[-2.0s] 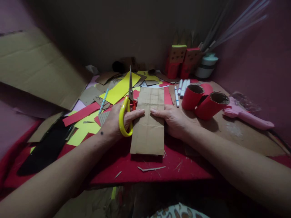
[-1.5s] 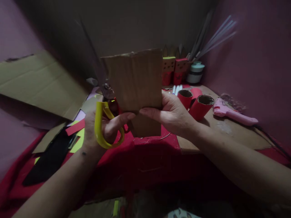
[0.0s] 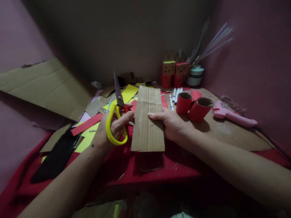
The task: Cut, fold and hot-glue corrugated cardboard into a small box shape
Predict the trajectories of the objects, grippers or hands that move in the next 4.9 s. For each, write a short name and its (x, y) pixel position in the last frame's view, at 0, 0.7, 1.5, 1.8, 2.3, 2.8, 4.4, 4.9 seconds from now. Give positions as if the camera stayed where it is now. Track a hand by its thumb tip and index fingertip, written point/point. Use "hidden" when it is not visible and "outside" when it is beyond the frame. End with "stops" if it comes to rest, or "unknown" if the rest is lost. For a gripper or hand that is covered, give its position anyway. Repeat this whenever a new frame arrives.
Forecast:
red and yellow scissors: (120, 109) (125, 114) (124, 120) stops
light blue pencil: (109, 106) (109, 106) (109, 106) (109, 106) (109, 106) (109, 106) (103, 95) (116, 106)
creased cardboard strip: (149, 119) (153, 121) (155, 118) (154, 117) (154, 114) (156, 109) (157, 119) (157, 119)
left hand: (135, 111)/(134, 107) (134, 117)/(127, 117) (154, 142)/(152, 118) (155, 140)/(152, 126) (154, 139)/(153, 125) (149, 125)/(145, 112) (108, 96)/(110, 93) unknown
right hand: (147, 115)/(145, 108) (150, 114)/(147, 112) (152, 110)/(147, 109) (152, 109)/(148, 107) (153, 108)/(149, 105) (156, 105)/(157, 95) (154, 115)/(152, 109) (155, 115)/(153, 109)

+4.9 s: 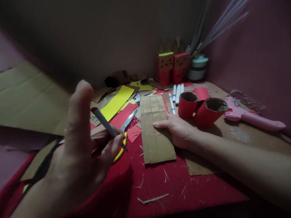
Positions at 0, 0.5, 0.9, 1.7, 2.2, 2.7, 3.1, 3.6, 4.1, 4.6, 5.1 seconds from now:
light blue pencil: (100, 119) (119, 130) (84, 146) (103, 143) (103, 144) (100, 144) (92, 139) (92, 142) (134, 124) (130, 123) (134, 127)
creased cardboard strip: (156, 129) (157, 129) (157, 129) (157, 130) (157, 130) (157, 130) (158, 130) (157, 130) (155, 134) (151, 146) (153, 150)
right hand: (153, 125)/(151, 116) (153, 126)/(150, 117) (153, 127)/(149, 116) (152, 129)/(148, 117) (153, 130)/(147, 118) (153, 130)/(148, 118) (153, 130)/(148, 118) (152, 129)/(148, 118) (151, 133)/(145, 119) (147, 139)/(141, 126) (148, 132)/(141, 124)

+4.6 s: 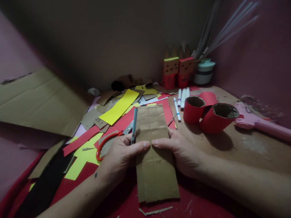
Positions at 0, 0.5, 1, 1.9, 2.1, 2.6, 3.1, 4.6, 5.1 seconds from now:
light blue pencil: (134, 127) (138, 131) (59, 134) (83, 149) (84, 149) (88, 141) (62, 143) (103, 116) (87, 135)
creased cardboard strip: (155, 151) (157, 157) (161, 158) (161, 160) (161, 160) (162, 161) (162, 161) (162, 162) (156, 157)
cardboard strip with exposed ridges: hidden hidden (144, 163) (145, 165) (145, 165) (145, 165) (145, 165) (146, 166) (140, 158)
left hand: (153, 143)/(156, 140) (156, 148)/(159, 144) (102, 136)/(120, 132) (121, 142)/(132, 144) (123, 143)/(133, 144) (121, 140)/(129, 144) (110, 137)/(123, 141) (110, 129)/(106, 141) (146, 144)/(145, 143)
right hand: (151, 144)/(145, 130) (152, 137)/(145, 128) (153, 140)/(148, 134) (152, 145)/(146, 139) (152, 145)/(147, 138) (152, 144)/(147, 138) (153, 144)/(148, 137) (153, 143)/(149, 137) (155, 134)/(148, 128)

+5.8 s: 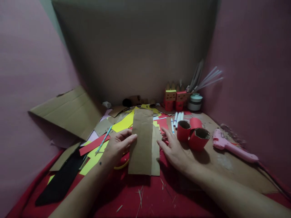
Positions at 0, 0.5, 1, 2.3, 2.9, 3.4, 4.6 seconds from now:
cardboard strip with exposed ridges: (141, 142) (152, 129) (151, 131) (153, 149) (153, 151) (154, 153) (154, 135)
left hand: (139, 136)/(137, 138) (148, 128)/(148, 126) (147, 130)/(147, 130) (148, 138)/(146, 131) (149, 138)/(146, 131) (150, 140)/(148, 133) (151, 138)/(148, 134)
right hand: (158, 139)/(158, 130) (156, 123)/(153, 124) (155, 125)/(155, 126) (154, 139)/(154, 125) (155, 139)/(154, 126) (156, 140)/(156, 127) (156, 138)/(158, 131)

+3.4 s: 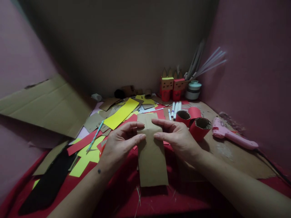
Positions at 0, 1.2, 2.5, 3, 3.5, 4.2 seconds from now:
cardboard strip with exposed ridges: (151, 150) (150, 129) (147, 131) (148, 135) (149, 131) (150, 118)
left hand: (146, 136)/(143, 127) (147, 132)/(144, 128) (145, 134)/(144, 130) (147, 137)/(147, 135) (142, 136)/(143, 135) (148, 133)/(142, 125)
right hand: (152, 136)/(152, 120) (153, 133)/(155, 125) (150, 134)/(150, 129) (150, 137)/(150, 138) (155, 137)/(156, 128) (159, 131)/(164, 134)

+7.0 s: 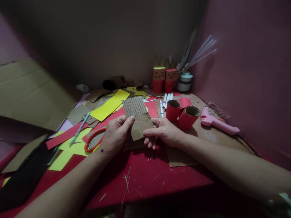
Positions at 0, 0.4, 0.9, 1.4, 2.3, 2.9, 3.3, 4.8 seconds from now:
cardboard strip with exposed ridges: (138, 117) (141, 112) (135, 112) (139, 113) (142, 111) (149, 117) (145, 125) (143, 124)
left hand: (139, 117)/(140, 123) (147, 129)/(146, 135) (143, 129)/(140, 134) (146, 132)/(144, 137) (146, 134)/(144, 140) (150, 134)/(147, 139) (144, 127)/(147, 125) (144, 126)/(143, 123)
right hand: (143, 133)/(143, 130) (144, 130)/(145, 125) (145, 123)/(147, 134) (144, 128)/(145, 133) (144, 130)/(145, 128) (149, 120)/(147, 121) (148, 124)/(145, 125) (147, 127)/(146, 123)

